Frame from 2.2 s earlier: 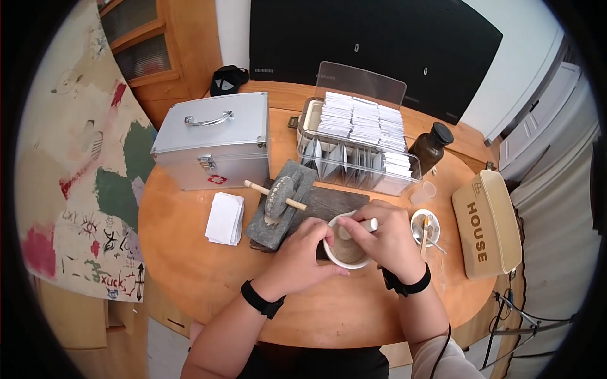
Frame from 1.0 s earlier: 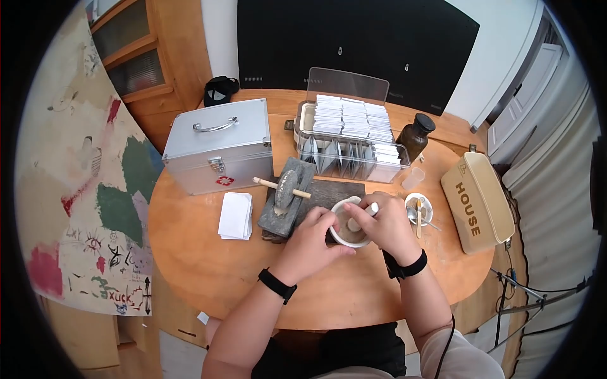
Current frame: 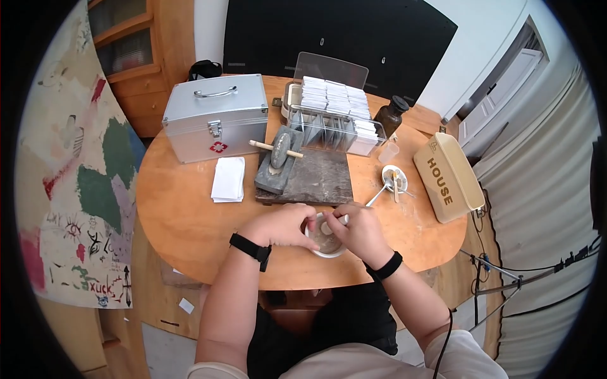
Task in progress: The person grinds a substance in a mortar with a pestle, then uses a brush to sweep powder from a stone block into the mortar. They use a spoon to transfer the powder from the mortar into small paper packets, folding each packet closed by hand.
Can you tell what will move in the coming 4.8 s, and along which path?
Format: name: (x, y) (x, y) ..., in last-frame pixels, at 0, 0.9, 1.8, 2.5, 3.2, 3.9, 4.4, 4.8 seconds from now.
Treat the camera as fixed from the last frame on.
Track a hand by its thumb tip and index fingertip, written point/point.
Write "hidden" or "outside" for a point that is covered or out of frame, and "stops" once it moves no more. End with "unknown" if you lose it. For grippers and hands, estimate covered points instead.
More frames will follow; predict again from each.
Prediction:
white ceramic pestle: (335, 224) (327, 228) (332, 233) (325, 240) (321, 231) (323, 228) (332, 229) (334, 234)
left hand: (313, 249)/(308, 227) (308, 225)/(315, 220) (308, 225)/(314, 222) (310, 223)/(313, 220) stops
right hand: (324, 219)/(330, 219) (315, 223)/(322, 224) (321, 227)/(326, 226) (317, 229)/(325, 232) (313, 224)/(321, 225) (314, 222)/(320, 223) (323, 221)/(330, 225) (325, 224)/(331, 227)

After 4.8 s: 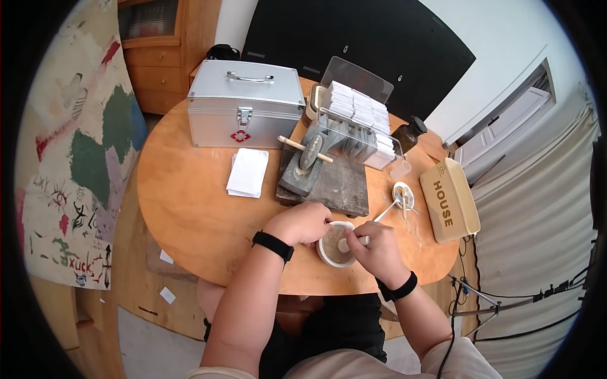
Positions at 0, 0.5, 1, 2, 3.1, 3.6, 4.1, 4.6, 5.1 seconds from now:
right hand: (348, 232)/(352, 236) (341, 233)/(347, 237) (343, 233)/(347, 235) (336, 238)/(340, 241) (341, 233)/(347, 235) (337, 235)/(344, 235) (340, 237)/(346, 238) (337, 232)/(343, 232) (337, 237)/(343, 239)

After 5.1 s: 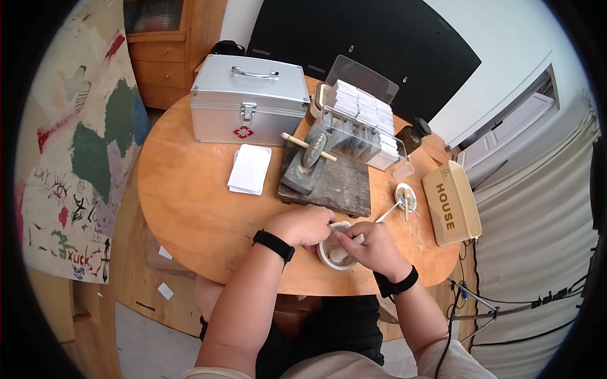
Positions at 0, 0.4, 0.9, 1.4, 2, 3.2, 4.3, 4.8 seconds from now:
white ceramic pestle: (349, 246) (356, 243) (357, 240) (358, 238) (353, 241) (355, 239) (359, 235) (352, 241)
right hand: (338, 237)/(345, 239) (346, 236)/(351, 239) (352, 230)/(359, 235) (349, 229)/(355, 234) (348, 228)/(354, 234) (345, 228)/(352, 232) (347, 228)/(354, 231) (343, 232)/(349, 234)

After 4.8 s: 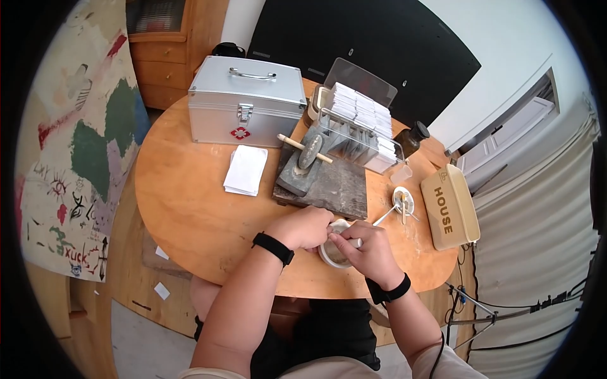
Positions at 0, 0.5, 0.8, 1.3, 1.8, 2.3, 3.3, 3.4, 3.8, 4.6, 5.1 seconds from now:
white ceramic mortar: (340, 244) (338, 246) (338, 245) (340, 243) (338, 242) (339, 244) (345, 245) (349, 246) (365, 250) (365, 231) (372, 241)
white ceramic pestle: (347, 244) (352, 246) (350, 247) (355, 235) (345, 242) (356, 242) (359, 245) (365, 239) (363, 241) (369, 234) (373, 240)
left hand: (331, 230)/(326, 234) (329, 231)/(325, 234) (328, 230)/(325, 234) (327, 228)/(325, 232) (327, 230)/(325, 233) (327, 231)/(325, 235) (328, 230)/(324, 232) (330, 232)/(326, 228) (335, 267)/(346, 220) (340, 262)/(346, 215) (350, 267)/(343, 223)
right hand: (338, 234)/(344, 237) (342, 235)/(349, 237) (342, 235)/(349, 239) (344, 225)/(351, 230) (337, 231)/(344, 234) (347, 229)/(354, 234) (353, 236)/(354, 238) (358, 232)/(360, 235) (359, 244)/(362, 232) (371, 246)/(369, 236) (370, 245)/(374, 236)

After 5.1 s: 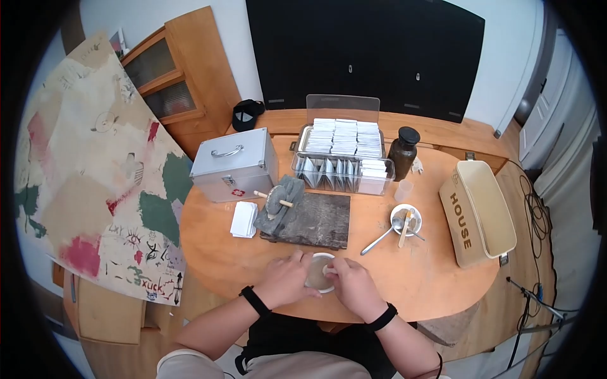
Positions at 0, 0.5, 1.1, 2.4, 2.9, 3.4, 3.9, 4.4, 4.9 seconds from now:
white ceramic mortar: (321, 273) (318, 273) (318, 272) (314, 269) (316, 267) (322, 267) (326, 222) stops
white ceramic pestle: (332, 271) (321, 274) (317, 267) (319, 261) (329, 263) (332, 269) (332, 219) (326, 212) (335, 216)
left hand: (316, 293)/(310, 255) (312, 264)/(321, 258) (311, 266)/(329, 257) (279, 153)/(270, 140) (322, 284)/(328, 247) (327, 286)/(330, 253) (333, 244)/(324, 198) (330, 248)/(326, 199) (330, 248)/(324, 201)
right hand: (329, 275)/(332, 267) (321, 270)/(328, 264) (318, 267)/(325, 261) (318, 263)/(324, 257) (325, 267)/(331, 261) (326, 274)/(333, 265) (329, 219)/(335, 212) (322, 211)/(329, 206) (328, 211)/(337, 206)

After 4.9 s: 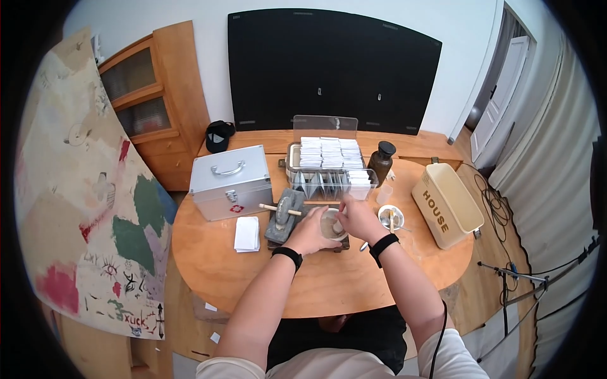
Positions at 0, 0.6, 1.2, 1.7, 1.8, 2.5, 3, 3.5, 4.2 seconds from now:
white ceramic mortar: (332, 226) (333, 225) (334, 226) (334, 232) (333, 242) (329, 275) stops
white ceramic pestle: (340, 218) (336, 220) (356, 212) (380, 213) (400, 211) (399, 180) (386, 191) stops
gray stone grinding trough: (285, 217) (285, 217) (285, 217) (285, 217) (285, 217) (285, 217) (289, 217) (315, 223) (315, 224)
stone grinding wheel with wooden axle: (283, 210) (283, 210) (283, 210) (283, 210) (283, 210) (283, 210) (287, 211) (313, 218) (317, 218)
left hand: (340, 246)/(325, 207) (340, 245)/(326, 207) (340, 245)/(326, 206) (338, 251)/(323, 212) (336, 262)/(323, 221) (334, 287)/(316, 249) (298, 243)/(274, 231) (325, 246)/(302, 237) (297, 218)/(298, 219)
right hand: (334, 214)/(341, 209) (331, 219)/(336, 213) (350, 211)/(359, 210) (380, 211)/(385, 212) (400, 207)/(404, 209) (397, 177)/(402, 178) (382, 188)/(388, 184) (383, 189)/(388, 180) (346, 212)/(351, 209)

